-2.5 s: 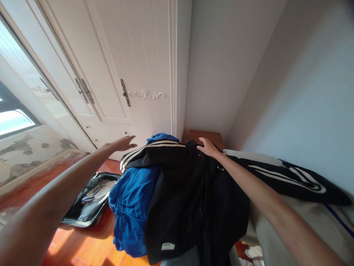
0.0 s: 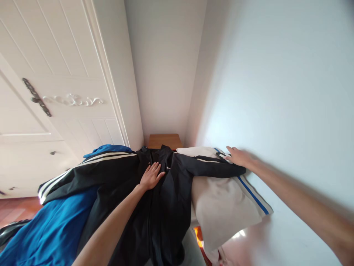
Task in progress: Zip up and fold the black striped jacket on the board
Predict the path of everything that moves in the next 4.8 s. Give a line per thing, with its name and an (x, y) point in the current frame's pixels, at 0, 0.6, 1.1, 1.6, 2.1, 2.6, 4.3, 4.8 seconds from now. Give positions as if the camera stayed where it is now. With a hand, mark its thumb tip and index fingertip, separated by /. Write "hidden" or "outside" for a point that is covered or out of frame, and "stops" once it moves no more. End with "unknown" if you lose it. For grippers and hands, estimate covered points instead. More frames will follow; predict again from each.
left hand: (164, 173)/(161, 165) (164, 173)/(161, 165) (164, 173)/(161, 165) (164, 173)/(161, 166) (164, 174)/(162, 166) (154, 168)/(157, 168) unknown
right hand: (224, 157)/(225, 150) (251, 112)/(252, 111) (244, 115)/(248, 105) (207, 123)/(207, 122) (174, 167)/(172, 165) (156, 195)/(153, 187) outside/(164, 256) outside

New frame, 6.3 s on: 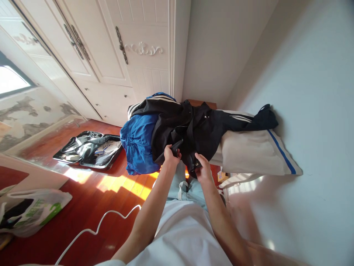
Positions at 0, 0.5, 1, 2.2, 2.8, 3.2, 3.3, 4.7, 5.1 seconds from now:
right hand: (195, 154)/(199, 160) (195, 153)/(198, 159) (195, 154)/(197, 157) (187, 165)/(187, 158) (192, 164)/(195, 153) (196, 165)/(200, 159) (197, 165)/(200, 163) (196, 164)/(188, 173) (194, 163)/(189, 174)

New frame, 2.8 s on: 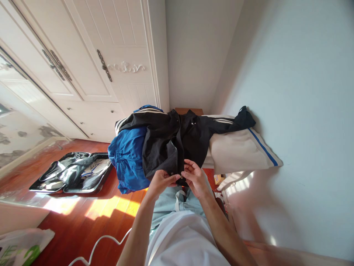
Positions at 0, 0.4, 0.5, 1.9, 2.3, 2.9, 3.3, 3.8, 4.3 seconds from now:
left hand: (182, 177)/(179, 177) (179, 171)/(178, 170) (179, 171)/(177, 170) (181, 171)/(172, 182) (181, 172)/(172, 181) (181, 174)/(176, 183) (180, 170)/(180, 178) (174, 165)/(178, 175) (178, 167)/(174, 178)
right hand: (183, 172)/(185, 161) (187, 172)/(191, 166) (189, 173)/(192, 170) (186, 172)/(181, 182) (184, 171)/(182, 183) (184, 173)/(186, 186) (185, 174)/(185, 182) (186, 175)/(188, 181) (182, 176)/(181, 180)

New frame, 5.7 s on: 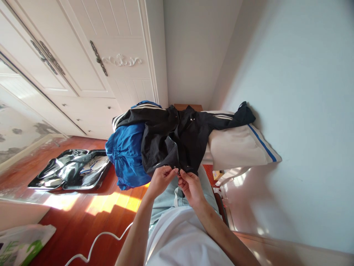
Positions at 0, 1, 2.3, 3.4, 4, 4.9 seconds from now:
left hand: (177, 169)/(169, 180) (176, 171)/(174, 180) (176, 166)/(176, 175) (178, 172)/(173, 181) (176, 179)/(170, 186) (178, 188)/(172, 198)
right hand: (180, 170)/(181, 175) (182, 169)/(183, 174) (182, 175)/(185, 178) (181, 164)/(178, 167) (179, 157)/(177, 161) (180, 136)/(178, 140)

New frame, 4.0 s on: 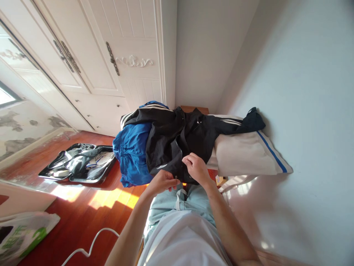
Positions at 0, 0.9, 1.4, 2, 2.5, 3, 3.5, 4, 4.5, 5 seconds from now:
left hand: (181, 182)/(174, 188) (182, 190)/(175, 200) unknown
right hand: (185, 159)/(182, 163) (186, 138)/(184, 142) (186, 123)/(185, 126) (187, 122)/(188, 126) (187, 124)/(188, 127) (189, 118)/(188, 120) (190, 121)/(189, 124) (189, 124)/(190, 126) (193, 127)/(194, 126) (191, 123)/(189, 121)

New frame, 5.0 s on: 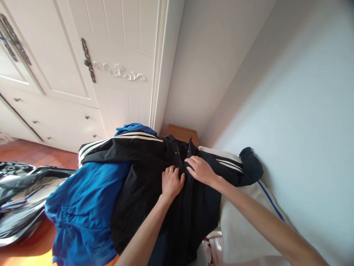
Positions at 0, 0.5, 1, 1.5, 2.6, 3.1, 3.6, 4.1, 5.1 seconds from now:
right hand: (188, 168)/(185, 162) (182, 171)/(182, 170) (184, 171)/(181, 167) (184, 167)/(184, 167) (186, 138)/(184, 141) (185, 133)/(184, 135) (183, 134)/(181, 130) (188, 139)/(184, 131) (185, 138)/(180, 134)

